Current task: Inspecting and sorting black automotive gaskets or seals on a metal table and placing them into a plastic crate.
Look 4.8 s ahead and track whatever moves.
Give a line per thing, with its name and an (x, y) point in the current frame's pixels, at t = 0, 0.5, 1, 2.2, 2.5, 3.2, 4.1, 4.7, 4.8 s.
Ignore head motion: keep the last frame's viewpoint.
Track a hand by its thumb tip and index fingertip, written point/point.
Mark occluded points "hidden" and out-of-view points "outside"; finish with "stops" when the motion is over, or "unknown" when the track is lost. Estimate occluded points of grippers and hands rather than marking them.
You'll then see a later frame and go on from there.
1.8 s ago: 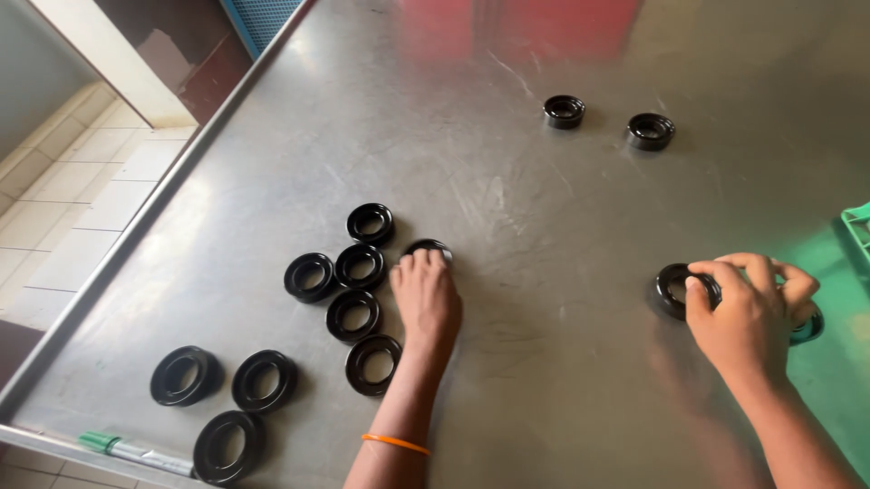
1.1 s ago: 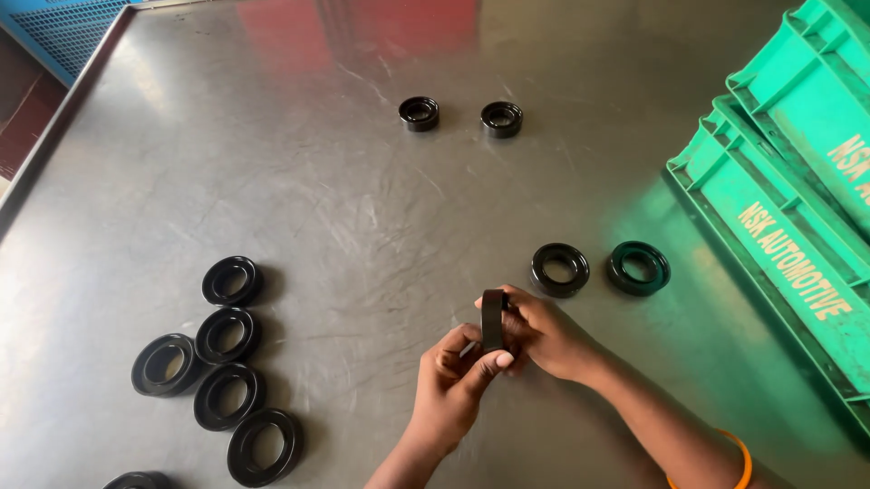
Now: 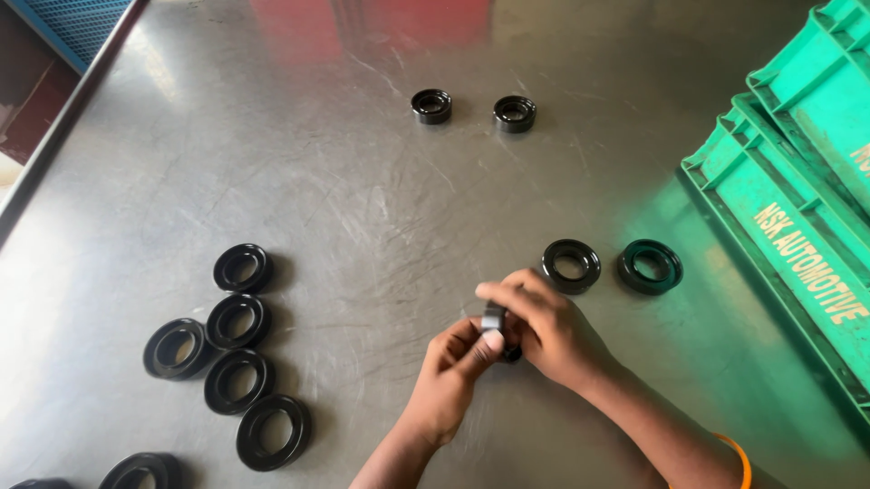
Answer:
black ring seal: (499, 330) (430, 345) (460, 356) (571, 276) stops
black ring seal: (242, 268) (242, 268) (242, 268) (487, 291) (496, 316) (498, 319) (494, 325) (452, 342) (456, 353)
left hand: (496, 335)/(510, 335) (380, 314)/(447, 289) (498, 353)/(462, 301) (484, 318)/(476, 315) (505, 346)/(509, 337) (507, 351)/(510, 339) (482, 327)/(499, 331) (400, 308)/(476, 300) (420, 306)/(482, 312)
right hand: (501, 317)/(483, 293) (472, 371)/(453, 354) (487, 341)/(499, 341) (495, 300)/(482, 292) (502, 297)/(489, 280) (511, 319)/(493, 296) (496, 310)/(485, 287) (483, 369)/(463, 324) (489, 397)/(447, 353)

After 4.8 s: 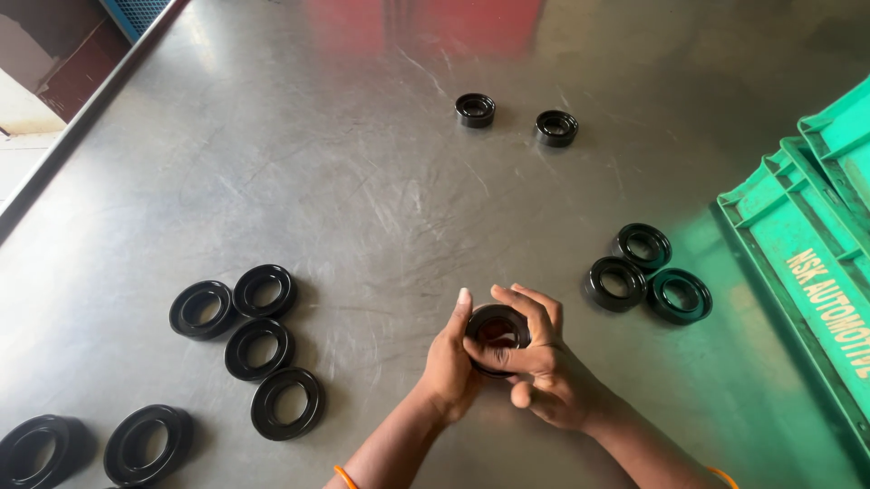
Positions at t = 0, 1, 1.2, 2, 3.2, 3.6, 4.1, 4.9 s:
black ring seal: (496, 338) (558, 276) (563, 277) (563, 277) (563, 277) (563, 277) (563, 277) (592, 247)
black ring seal: (264, 292) (293, 278) (424, 268) (527, 321) (520, 331) (473, 325) (485, 315) (555, 280)
black ring seal: (257, 349) (257, 349) (257, 349) (257, 349) (257, 349) (257, 349) (257, 349) (387, 320)
left hand: (453, 294)/(511, 308) (313, 288)/(304, 280) (433, 285)/(423, 282) (526, 346)/(525, 345) (514, 333)/(526, 332) (418, 292)/(485, 295) (492, 319)/(480, 284) (317, 331)/(277, 355)
right hand: (519, 386)/(477, 341) (576, 262)/(580, 260) (509, 292)/(498, 276) (529, 313)/(515, 289) (523, 318)/(504, 292) (483, 360)/(473, 323) (514, 357)/(493, 349) (565, 274)/(584, 255)

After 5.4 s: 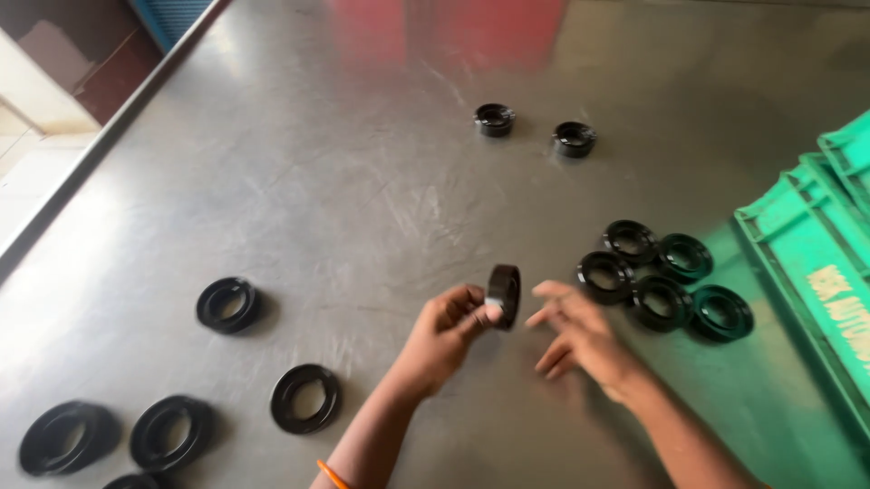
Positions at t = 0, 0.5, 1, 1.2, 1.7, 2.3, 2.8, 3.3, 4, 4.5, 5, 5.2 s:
black ring seal: (503, 296) (545, 314) (544, 323) (541, 320) (540, 316) (492, 326) (501, 331) (529, 323) (607, 294) stops
black ring seal: (304, 398) (304, 398) (304, 398) (304, 398) (304, 398) (304, 398) (304, 398) (304, 398) (487, 302) (536, 310) (541, 316) (540, 316)
left hand: (497, 311)/(493, 308) (547, 346)/(548, 344) (547, 350)/(547, 345) (542, 346)/(547, 341) (545, 345)/(542, 339) (446, 292)/(496, 294) (490, 307)/(504, 297) (430, 335)/(392, 311) (488, 329)/(475, 320) (540, 346)/(539, 336) stops
right hand: (552, 303)/(539, 291) (538, 327)/(529, 295) (550, 323)/(529, 285) (545, 323)/(528, 291) (547, 323)/(531, 288) (506, 351)/(494, 322) (537, 359)/(520, 359) (539, 321)/(550, 274) (537, 300)/(534, 282) (533, 318)/(523, 298) (551, 320)/(533, 279) (547, 325)/(531, 297)

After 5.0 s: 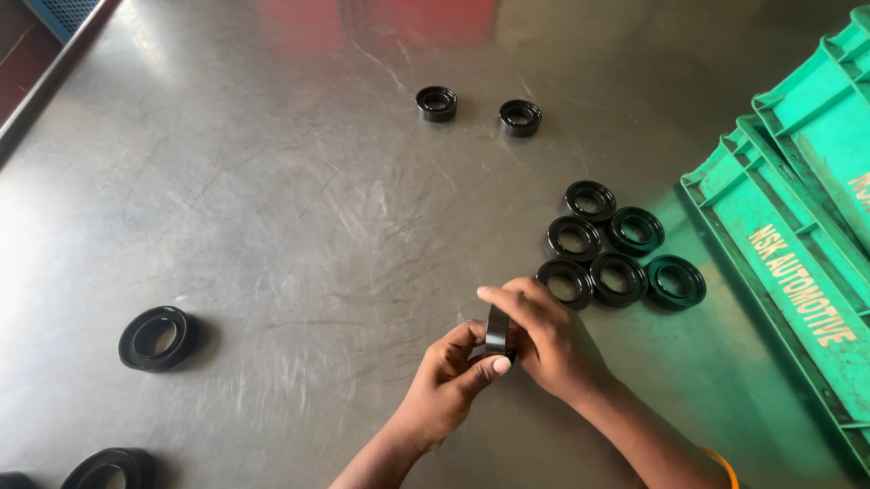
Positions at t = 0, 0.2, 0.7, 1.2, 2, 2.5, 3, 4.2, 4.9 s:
black ring seal: (156, 338) (156, 338) (156, 338) (156, 338) (156, 338) (210, 324) (469, 312) (493, 354) (445, 342)
black ring seal: (499, 331) (498, 329) (491, 325) (442, 346) (493, 308) (524, 287) stops
left hand: (506, 360)/(507, 349) (504, 361)/(503, 351) (480, 332)/(497, 328) (384, 308)/(462, 303) (368, 291)/(294, 268) (249, 320)/(230, 318) (465, 331)/(462, 323) (501, 369)/(503, 365) (403, 313)/(452, 309)
right hand: (513, 322)/(489, 284) (511, 327)/(491, 300) (501, 320)/(486, 288) (482, 375)/(467, 337) (503, 300)/(520, 269) (534, 276)/(546, 254) (484, 308)/(470, 310) (497, 338)/(481, 305) (473, 347)/(460, 312)

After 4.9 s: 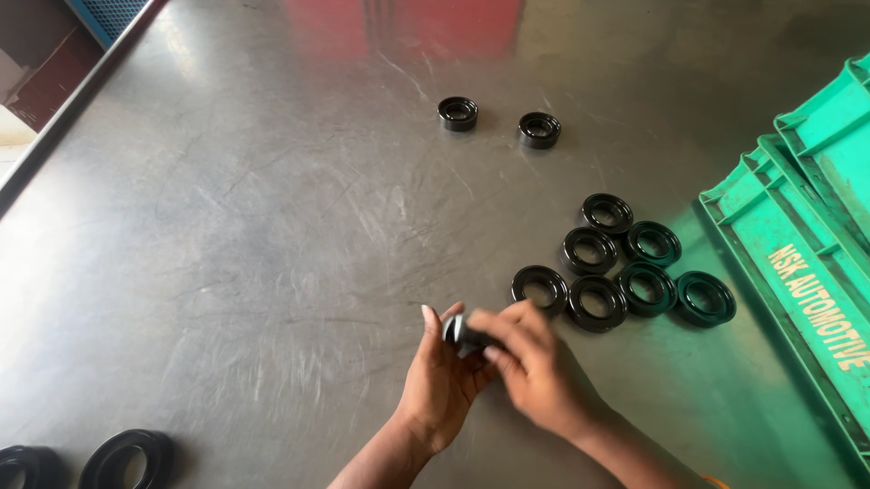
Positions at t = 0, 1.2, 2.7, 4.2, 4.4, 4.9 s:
black ring seal: (466, 334) (517, 314) (535, 282) stops
black ring seal: (538, 289) (544, 261) (541, 230) stops
black ring seal: hidden outside (513, 316) (454, 325) (468, 335) (483, 343)
left hand: (420, 306)/(469, 305) (417, 324)/(381, 271) (499, 340)/(503, 339) (405, 300)/(462, 291) (419, 298)/(489, 298) (502, 370)/(476, 289)
right hand: (489, 342)/(478, 307) (528, 294)/(524, 272) (508, 302)/(499, 285) (474, 367)/(462, 335) (496, 360)/(477, 313) (481, 332)/(492, 299)

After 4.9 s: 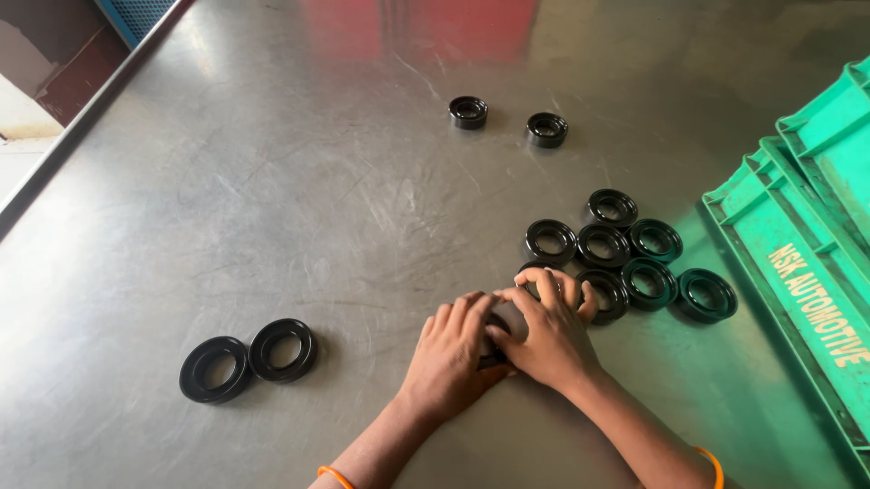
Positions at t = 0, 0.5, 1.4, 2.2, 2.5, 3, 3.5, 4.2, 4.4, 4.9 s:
black ring seal: (540, 283) (551, 272) (578, 271) stops
black ring seal: (216, 369) (216, 369) (216, 369) (216, 369) (216, 369) (216, 369) (216, 369) (274, 332) (288, 323) (518, 316)
black ring seal: (283, 350) (358, 344) (513, 330) (513, 325) (500, 323) (459, 336) (479, 355) (525, 372) (530, 376) (535, 365)
black ring seal: (492, 340) (513, 293) (537, 297) stops
left hand: (508, 368)/(487, 287) (336, 335)/(299, 350) (511, 356)/(516, 352) (515, 358)/(512, 351) (479, 322)/(504, 328) (409, 300)/(483, 301) (503, 378)/(492, 307) (247, 380)/(222, 388) (309, 337)/(301, 334) (512, 351)/(515, 345)
right hand: (489, 330)/(501, 298) (522, 286)/(536, 257) (522, 324)/(500, 292) (522, 330)/(502, 291) (516, 324)/(501, 296) (495, 367)/(480, 326) (516, 317)/(515, 316) (522, 327)/(511, 327) (517, 332)/(507, 329) (515, 308)/(507, 281)

